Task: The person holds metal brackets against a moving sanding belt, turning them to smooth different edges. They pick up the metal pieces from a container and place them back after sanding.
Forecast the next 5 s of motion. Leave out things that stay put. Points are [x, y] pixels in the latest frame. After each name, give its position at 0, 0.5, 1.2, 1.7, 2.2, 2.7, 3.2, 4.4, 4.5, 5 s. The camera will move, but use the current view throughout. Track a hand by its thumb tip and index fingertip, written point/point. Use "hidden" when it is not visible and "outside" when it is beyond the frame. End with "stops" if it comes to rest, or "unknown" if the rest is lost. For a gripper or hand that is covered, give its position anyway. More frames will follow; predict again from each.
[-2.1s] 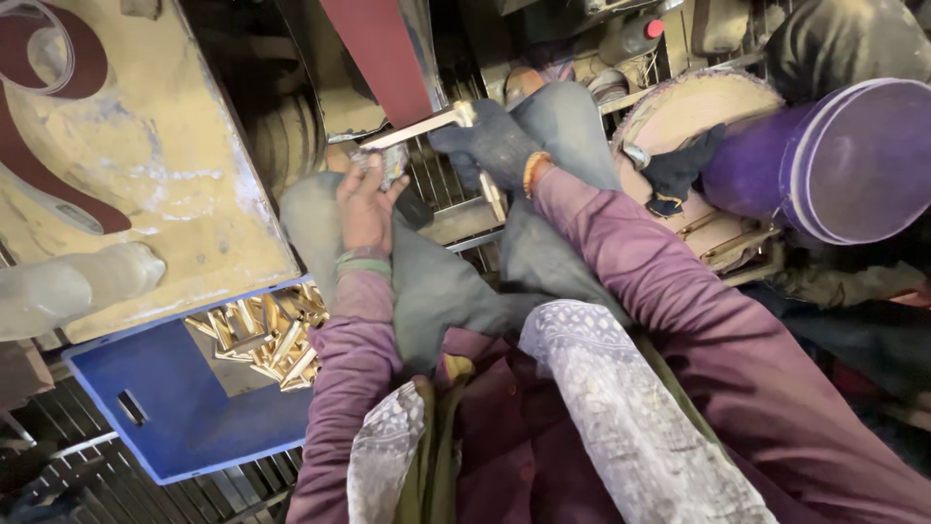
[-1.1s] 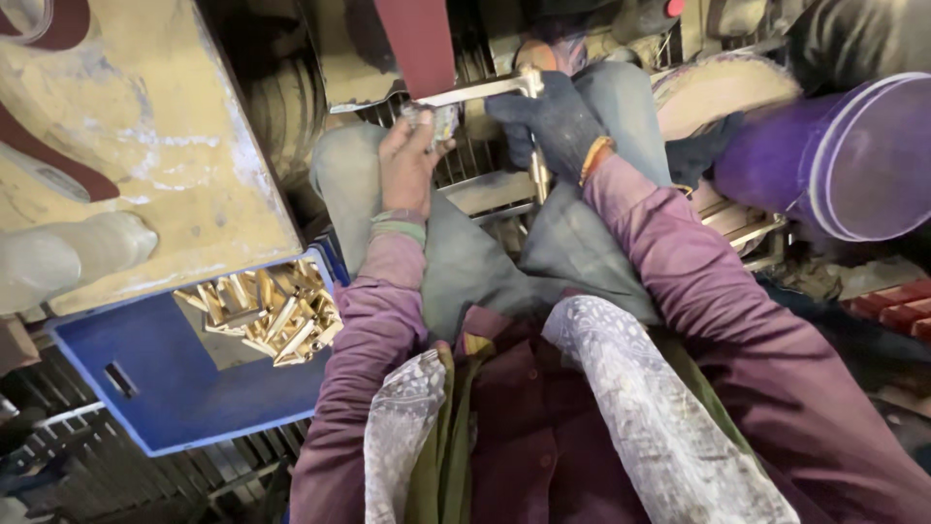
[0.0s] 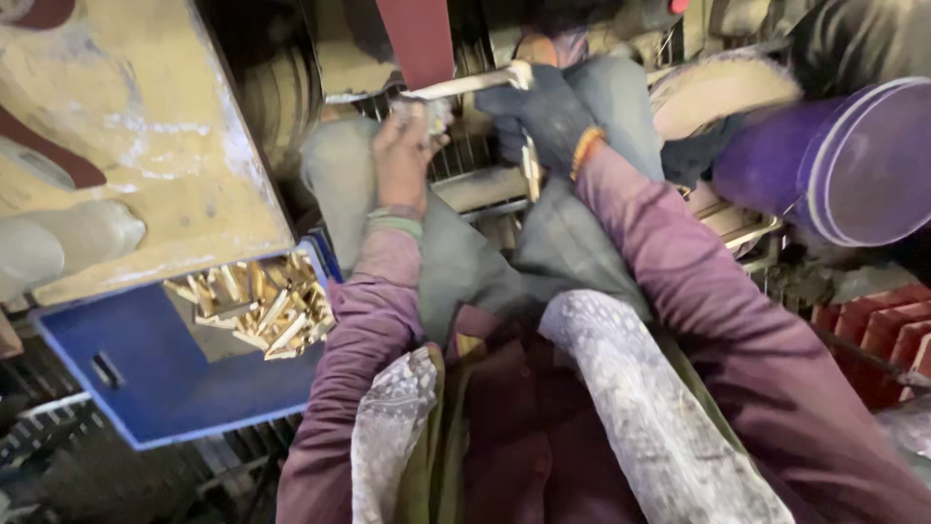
L-shaped brass handle: [495, 80] [447, 79] [463, 87] [513, 121] [536, 221] [512, 204] [486, 102] [455, 91] [464, 92] [450, 89]
small worn grey pad: [429, 115] [390, 120] [408, 126] [436, 156] [431, 252] [413, 236] [424, 136] [402, 130] [411, 129] [396, 129]
left hand: [416, 109]/[426, 99] [374, 114]/[382, 104] [391, 118]/[403, 110] [428, 157]/[439, 137] [450, 276]/[451, 219] [436, 260]/[432, 209] [409, 128]/[424, 117] [383, 122]/[393, 112] [393, 117]/[406, 109] [377, 119]/[389, 110]
right hand: [484, 98]/[500, 105] [440, 103]/[452, 109] [454, 106]/[463, 109] [507, 152]/[522, 138] [560, 199]/[548, 181] [545, 186]/[537, 163] [472, 125]/[485, 126] [443, 112]/[454, 114] [451, 116]/[470, 115] [438, 107]/[451, 113]

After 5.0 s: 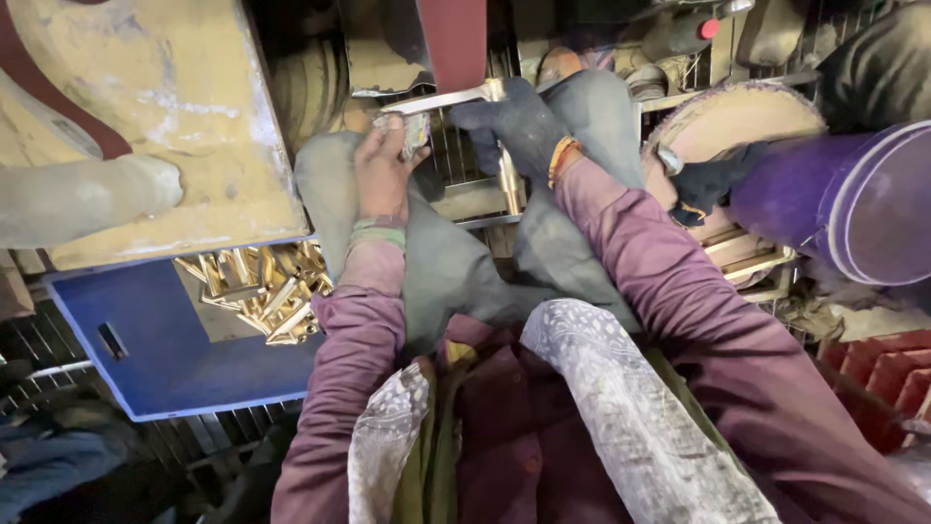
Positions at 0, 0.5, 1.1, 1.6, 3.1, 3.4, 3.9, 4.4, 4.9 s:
L-shaped brass handle: [468, 96] [490, 89] [509, 90] [499, 94] [466, 301] [459, 316] [485, 267] [473, 157] [464, 131]
small worn grey pad: [412, 132] [433, 125] [450, 122] [441, 126] [401, 233] [410, 261] [413, 216] [432, 149] [431, 140]
left hand: [394, 121]/[406, 114] [415, 112]/[430, 107] [435, 110]/[450, 105] [424, 109]/[438, 106] [383, 230]/[417, 204] [405, 275]/[422, 254] [411, 211]/[423, 201] [422, 122]/[443, 126] [416, 118]/[433, 112]
right hand: [458, 112]/[470, 119] [478, 110]/[491, 115] [501, 111]/[510, 118] [486, 116]/[499, 120] [446, 386]/[434, 343] [490, 362]/[476, 330] [535, 286]/[531, 246] [524, 156]/[513, 134] [508, 123]/[508, 112]

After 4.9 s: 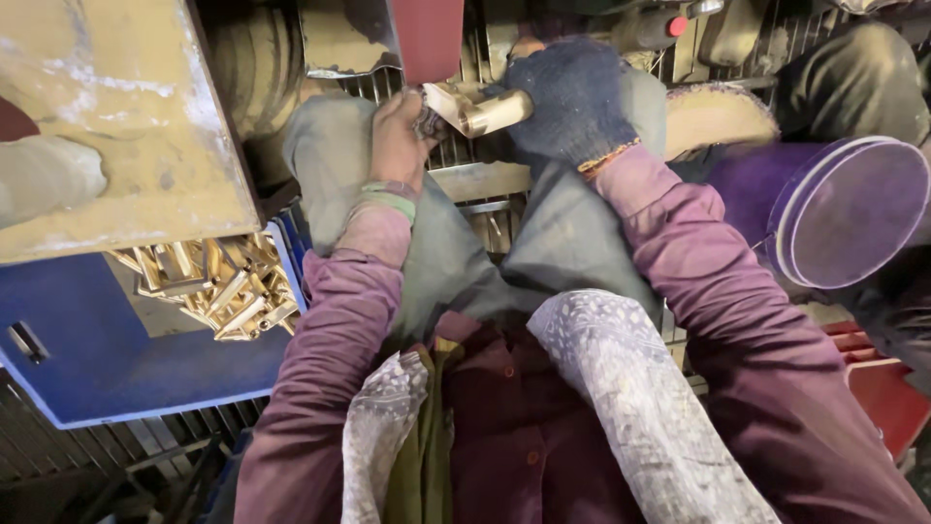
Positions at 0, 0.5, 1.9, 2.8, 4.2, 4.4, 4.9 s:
L-shaped brass handle: [467, 114] [464, 94] [466, 136] [354, 346] hidden hidden hidden
small worn grey pad: [428, 119] [425, 109] [428, 120] [272, 301] [432, 244] [489, 237] [484, 230]
left hand: [414, 94]/[432, 89] [411, 80]/[429, 80] [417, 91]/[435, 78] [267, 316]/[279, 271] [428, 243]/[437, 233] [500, 224]/[502, 220] [491, 219]/[484, 214]
right hand: [517, 111]/[518, 98] [507, 101]/[511, 84] [526, 145]/[511, 133] [429, 341]/[393, 324] [573, 245]/[586, 215] [690, 271]/[717, 251] [637, 292]/[642, 278]

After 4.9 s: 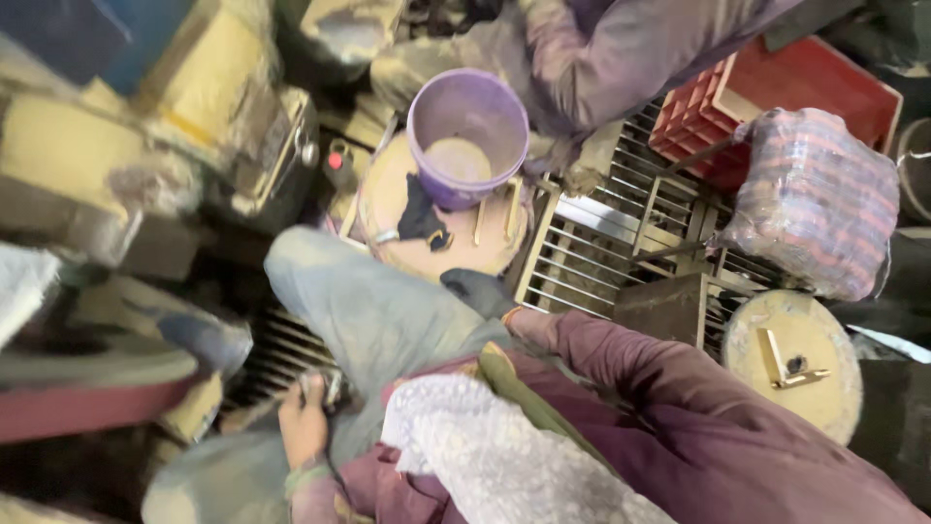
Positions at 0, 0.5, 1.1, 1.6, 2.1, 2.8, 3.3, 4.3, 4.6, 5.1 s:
small worn grey pad: [326, 387] [305, 362] [309, 359] [307, 368] [316, 363] outside outside hidden hidden hidden
purple plastic bucket: [467, 138] [467, 138] [467, 138] [475, 144] [483, 141] outside outside outside outside outside
left hand: [316, 379]/[319, 379] [303, 350]/[309, 349] [304, 349]/[307, 347] [302, 360]/[306, 360] [306, 359]/[297, 350] outside outside outside outside outside
right hand: [451, 292]/[445, 280] [440, 287]/[439, 286] [567, 169]/[540, 191] [500, 164]/[500, 180] [529, 158]/[528, 155] outside outside outside outside [321, 393]/[309, 353]

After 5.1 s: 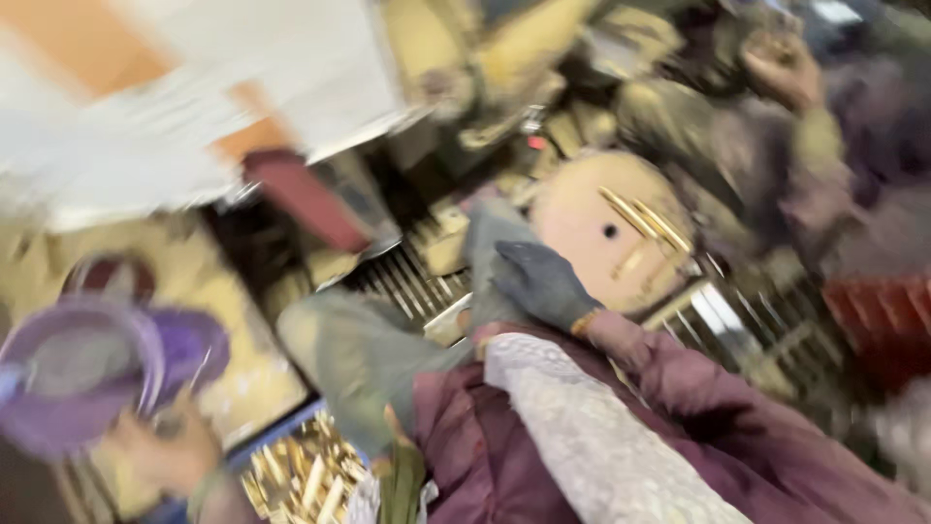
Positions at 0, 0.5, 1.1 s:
left hand: [207, 387]/[150, 399] [357, 363]/[324, 356] [331, 379]/[305, 369]
right hand: [497, 282]/[499, 247] [509, 263]/[525, 235] [633, 274]/[630, 272]

